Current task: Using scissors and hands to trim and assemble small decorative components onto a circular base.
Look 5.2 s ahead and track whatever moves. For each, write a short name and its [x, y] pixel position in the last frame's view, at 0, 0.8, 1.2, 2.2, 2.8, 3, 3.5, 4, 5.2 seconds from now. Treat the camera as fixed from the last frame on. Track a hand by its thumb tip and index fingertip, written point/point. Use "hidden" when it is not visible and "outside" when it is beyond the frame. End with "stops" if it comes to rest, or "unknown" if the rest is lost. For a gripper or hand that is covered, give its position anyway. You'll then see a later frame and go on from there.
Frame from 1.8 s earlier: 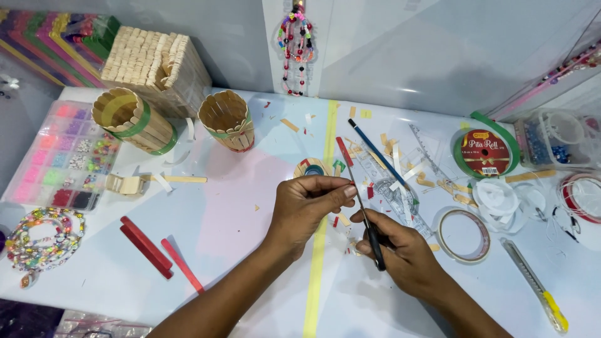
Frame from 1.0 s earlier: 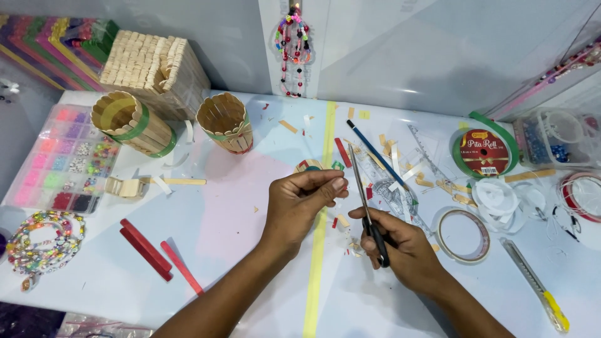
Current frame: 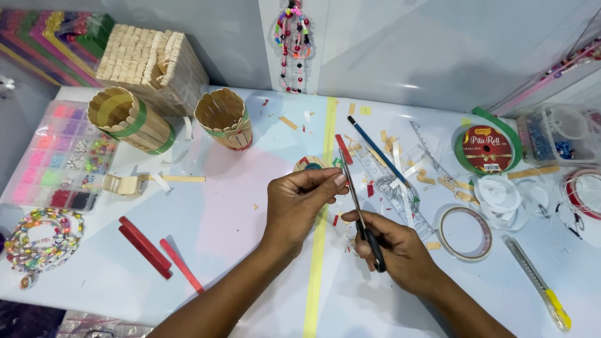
black-handled scissors: [360, 215] [358, 214] [357, 212] [390, 205] [371, 241] [373, 243] [390, 231] [377, 233] [384, 253]
left hand: [342, 180]/[342, 172] [343, 180]/[342, 172] [342, 178]/[342, 172] [316, 219]/[319, 226] [357, 225]/[364, 170] [353, 231]/[365, 181] [335, 183]/[328, 146] [356, 209]/[351, 208] [365, 250]/[352, 236]
right hand: [357, 243]/[345, 217] [355, 242]/[343, 215] [355, 241]/[344, 219] [415, 234]/[368, 220] [408, 271]/[360, 264] [413, 270]/[363, 268] [434, 254]/[377, 256] [402, 268]/[361, 247] [433, 261]/[374, 286]

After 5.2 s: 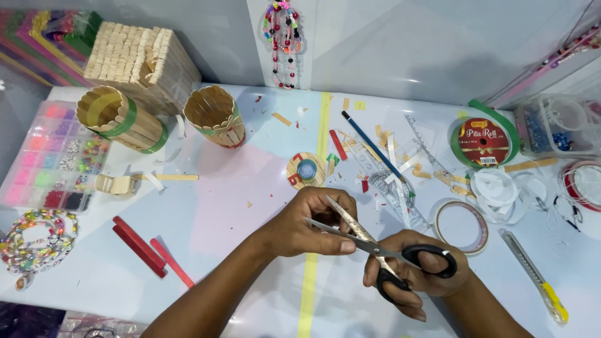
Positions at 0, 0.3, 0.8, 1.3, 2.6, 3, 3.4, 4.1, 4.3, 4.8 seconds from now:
black-handled scissors: [376, 250] [375, 232] [366, 229] [365, 230] [377, 231] [423, 195] [433, 184] [431, 185] [427, 186] [393, 199]
small red craft stick piece: [364, 186] [364, 186] [364, 186] [364, 186] [364, 186] [364, 186] [364, 189] [363, 193] [367, 191] [356, 172]
left hand: [355, 247]/[342, 233] [347, 210]/[342, 191] [346, 207]/[341, 191] [342, 207]/[339, 199] [326, 182]/[335, 184] [354, 188]/[354, 190] [352, 181]/[355, 186] [356, 185]/[356, 190] [353, 189]/[359, 195] [349, 179]/[354, 166]
right hand: [425, 257]/[367, 283] [405, 261]/[355, 251] [375, 267]/[352, 247] [372, 265]/[351, 246] [390, 271]/[367, 245] [423, 227]/[408, 199] [440, 213]/[419, 189] [434, 210]/[415, 187] [425, 212]/[414, 187] [390, 229]/[382, 200]

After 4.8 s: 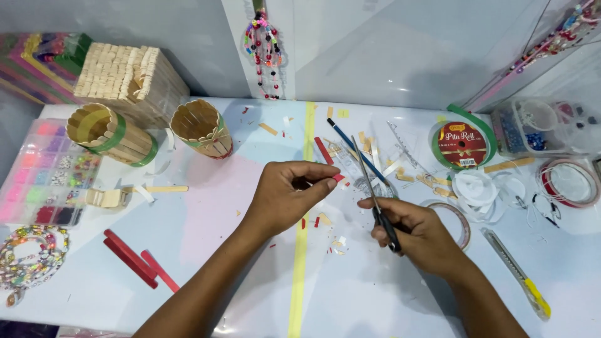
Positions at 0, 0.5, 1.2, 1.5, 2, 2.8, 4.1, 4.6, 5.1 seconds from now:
black-handled scissors: [376, 203] [356, 211] [355, 209] [354, 208] stops
left hand: [331, 185]/[336, 172] [335, 186]/[336, 179] [343, 190]/[343, 185] [342, 190]/[342, 184] [341, 190]/[341, 182] [338, 192]/[339, 187] [338, 191]/[338, 186] stops
right hand: [373, 232]/[366, 204] [352, 239]/[341, 220] [353, 235]/[342, 218] [352, 236]/[341, 219] [351, 237]/[340, 216] [344, 236]/[333, 218] [346, 235]/[339, 220] [348, 237]/[340, 222] [350, 240]/[340, 223]

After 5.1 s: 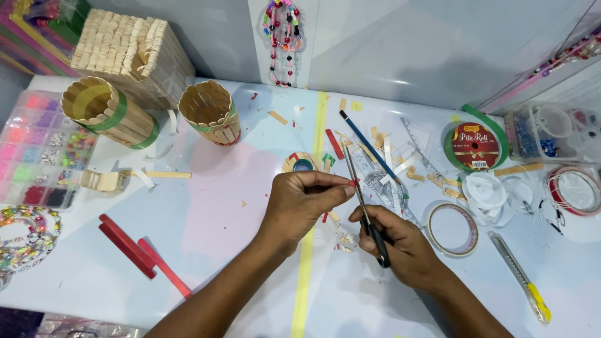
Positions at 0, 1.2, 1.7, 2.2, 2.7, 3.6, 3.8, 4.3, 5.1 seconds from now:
black-handled scissors: [363, 207] [363, 213] [361, 214] [364, 210] [363, 217] [362, 214] [365, 213] [362, 217] [361, 219]
small red craft stick piece: [352, 184] [354, 190] [351, 194] [355, 188] [354, 194] [353, 195] [355, 191] [352, 198] [349, 203]
left hand: [354, 190]/[350, 184] [349, 196]/[351, 197] [348, 197]/[349, 201] [352, 191]/[354, 190] [348, 198]/[351, 198] [348, 194]/[349, 199] [350, 192]/[353, 192] [346, 196]/[349, 198] [342, 200]/[347, 203]
right hand: [362, 238]/[351, 220] [361, 244]/[351, 225] [362, 249]/[352, 229] [361, 241]/[351, 221] [362, 247]/[351, 226] [363, 249]/[352, 226] [363, 245]/[353, 223] [363, 250]/[351, 228] [365, 256]/[354, 236]

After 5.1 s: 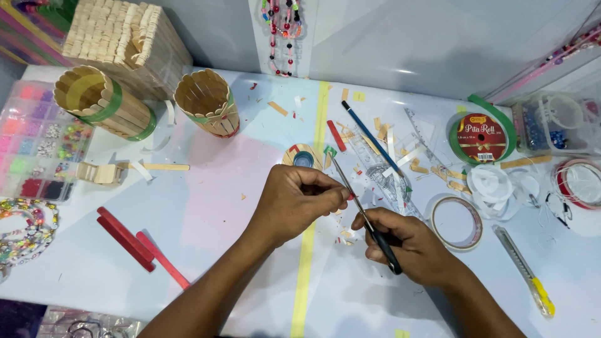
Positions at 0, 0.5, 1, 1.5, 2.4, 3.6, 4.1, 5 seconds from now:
black-handled scissors: [362, 213] [361, 214] [372, 202] [360, 205] [360, 200] [355, 204] [361, 210] [361, 216]
small red craft stick piece: [350, 197] [347, 198] [348, 179] [352, 176] [342, 170] [349, 179] [347, 190] [346, 195]
left hand: [343, 194]/[348, 197] [339, 201]/[345, 200] [341, 180]/[346, 176] [345, 176]/[350, 172] [336, 170]/[343, 167] [346, 178]/[348, 181] [343, 188]/[344, 194] [344, 192]/[345, 195]
right hand: [367, 250]/[356, 230] [365, 249]/[356, 230] [369, 228]/[356, 212] [356, 235]/[346, 213] [356, 229]/[346, 209] [352, 233]/[342, 212] [365, 241]/[348, 223] [364, 245]/[350, 227]

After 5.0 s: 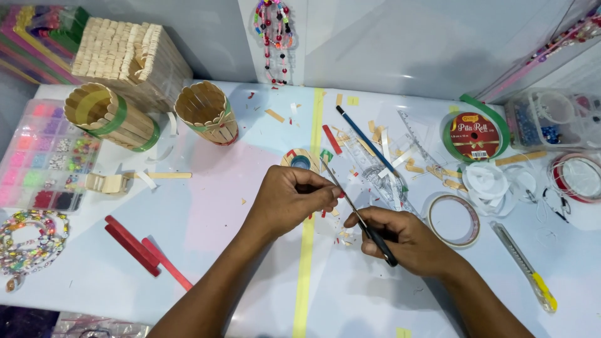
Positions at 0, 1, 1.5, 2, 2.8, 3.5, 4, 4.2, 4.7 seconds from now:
black-handled scissors: [358, 216] [359, 215] [365, 218] [375, 200] [356, 205] [353, 202] stops
small red craft stick piece: [341, 195] [341, 197] [343, 199] [340, 182] [345, 174] [346, 175] hidden hidden hidden
left hand: [339, 192]/[340, 195] [337, 193]/[340, 195] [340, 196]/[342, 197] [332, 182]/[337, 181] [340, 176]/[345, 174] [341, 177]/[345, 176] [329, 170]/[332, 167] [336, 175]/[338, 172] [338, 175]/[343, 176]
right hand: [361, 244]/[347, 227] [364, 243]/[351, 230] [369, 247]/[360, 236] [374, 227]/[364, 206] [352, 231]/[342, 211] [348, 230]/[339, 208] stops

